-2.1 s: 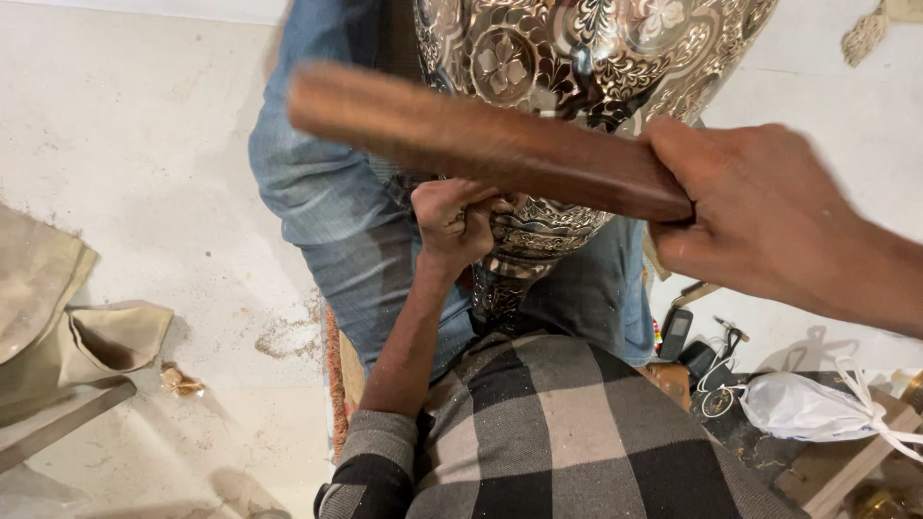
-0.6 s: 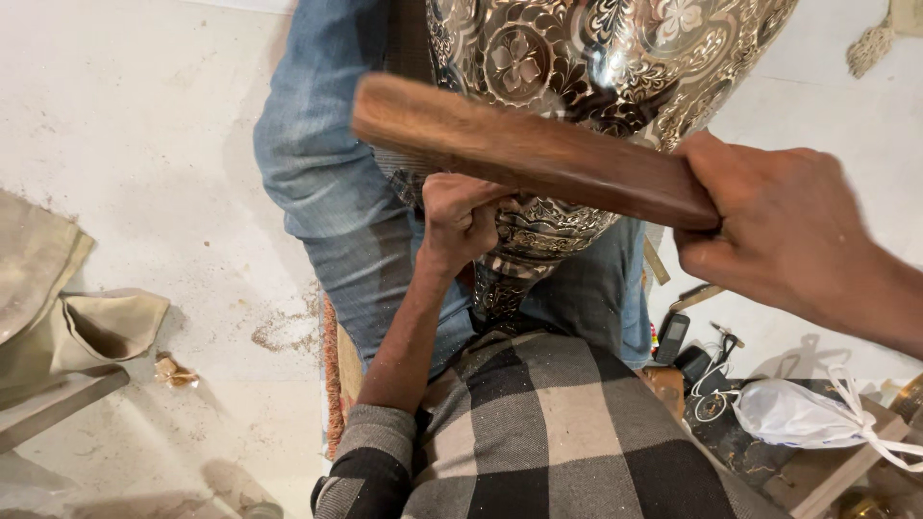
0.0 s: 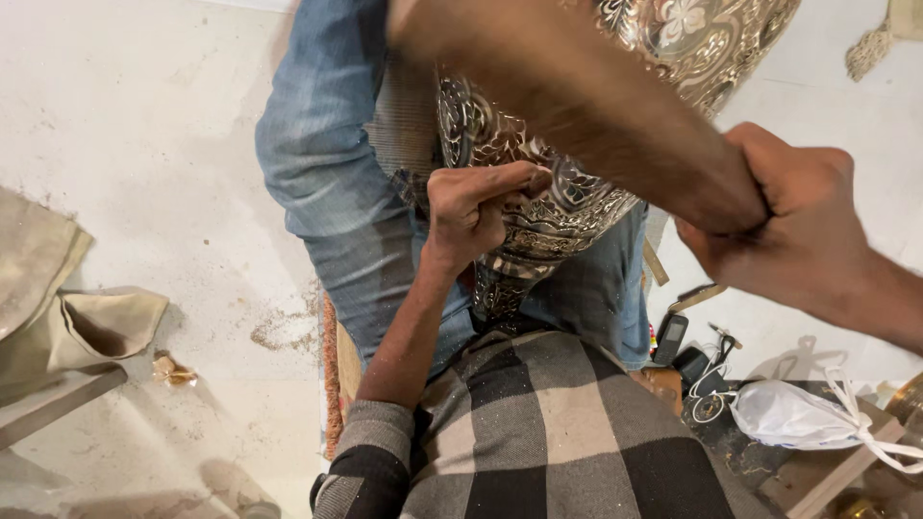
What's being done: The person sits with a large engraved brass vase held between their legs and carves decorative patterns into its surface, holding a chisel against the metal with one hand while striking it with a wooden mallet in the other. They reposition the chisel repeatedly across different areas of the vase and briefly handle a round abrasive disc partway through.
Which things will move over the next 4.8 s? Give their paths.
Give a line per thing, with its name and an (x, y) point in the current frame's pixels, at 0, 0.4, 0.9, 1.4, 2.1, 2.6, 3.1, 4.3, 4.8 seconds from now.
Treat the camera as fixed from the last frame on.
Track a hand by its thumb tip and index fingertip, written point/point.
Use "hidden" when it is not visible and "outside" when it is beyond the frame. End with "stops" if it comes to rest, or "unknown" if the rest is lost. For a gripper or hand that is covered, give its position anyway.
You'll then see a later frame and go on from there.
wooden mallet stick: (591, 108) (555, 149) (566, 127) (483, 123) (440, 116) (470, 139) (503, 144) (488, 102) (514, 134)
small metal chisel: (532, 185) (532, 189) (515, 165) hidden hidden hidden hidden (498, 169) (492, 173)
left hand: (502, 180)/(529, 166) (495, 188)/(534, 168) (493, 178)/(512, 139) (467, 183)/(476, 160) (474, 184)/(478, 155) (475, 184)/(483, 156) (480, 186)/(487, 179) (479, 175)/(487, 143) (481, 180)/(497, 150)
right hand: (679, 221)/(698, 179) (683, 228)/(706, 197) (654, 256)/(656, 203) (646, 221)/(637, 124) (669, 218)/(661, 159) (654, 214)/(649, 148) (671, 222)/(669, 146) (685, 225)/(677, 150) (681, 194)/(678, 127)

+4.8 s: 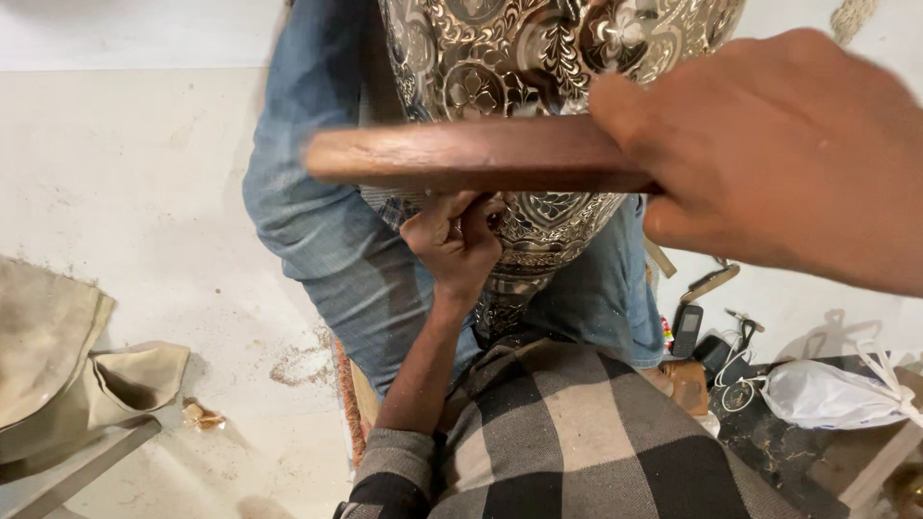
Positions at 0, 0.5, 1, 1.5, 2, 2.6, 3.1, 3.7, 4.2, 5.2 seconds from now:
wooden mallet stick: (490, 154) (479, 155) (482, 154) (697, 172) (642, 172) (642, 176) (615, 181) (669, 210) (666, 209) (629, 194)
small metal chisel: (479, 190) (473, 194) (467, 199) (524, 187) (548, 203) (549, 204) (550, 205) stops
left hand: (471, 197)/(481, 168) (478, 198)/(483, 168) (457, 206)/(460, 180) (505, 184)/(528, 161) (503, 203)/(559, 189) (501, 197)/(552, 188) (511, 205)/(548, 192) (501, 208)/(555, 192) (509, 202)/(556, 197) (502, 210)/(556, 196)
right hand: (664, 192)/(651, 126) (637, 187)/(615, 104) (674, 224)/(662, 163) (612, 270)/(626, 263) (646, 248)/(678, 235) (666, 254)/(679, 229) (665, 254)/(680, 236) (659, 252)/(677, 243) (672, 254)/(682, 236) (665, 245)/(680, 232)

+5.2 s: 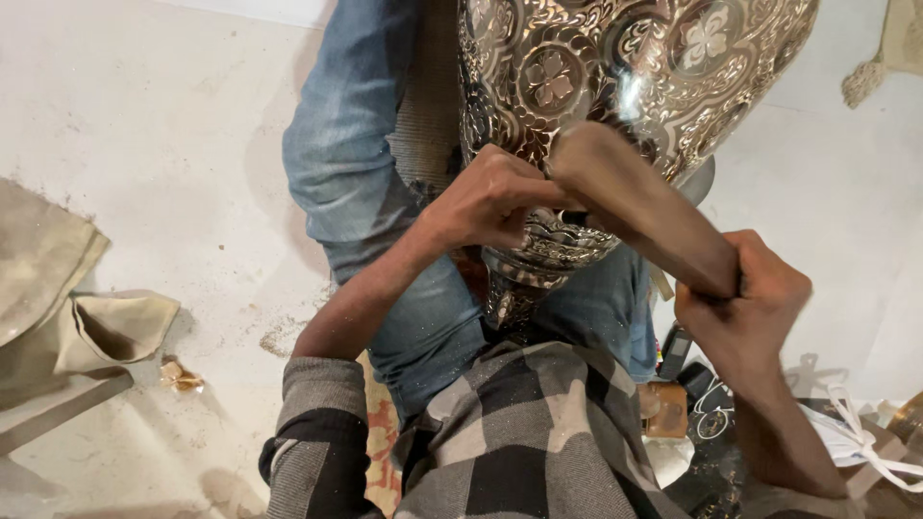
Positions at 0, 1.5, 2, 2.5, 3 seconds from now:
wooden mallet stick: (649, 212) (606, 196) (628, 203) (652, 223) (680, 238)
left hand: (523, 211)/(582, 203) (523, 206)/(560, 187) (517, 204)/(560, 193) (514, 208)/(567, 186) (514, 202)/(574, 188)

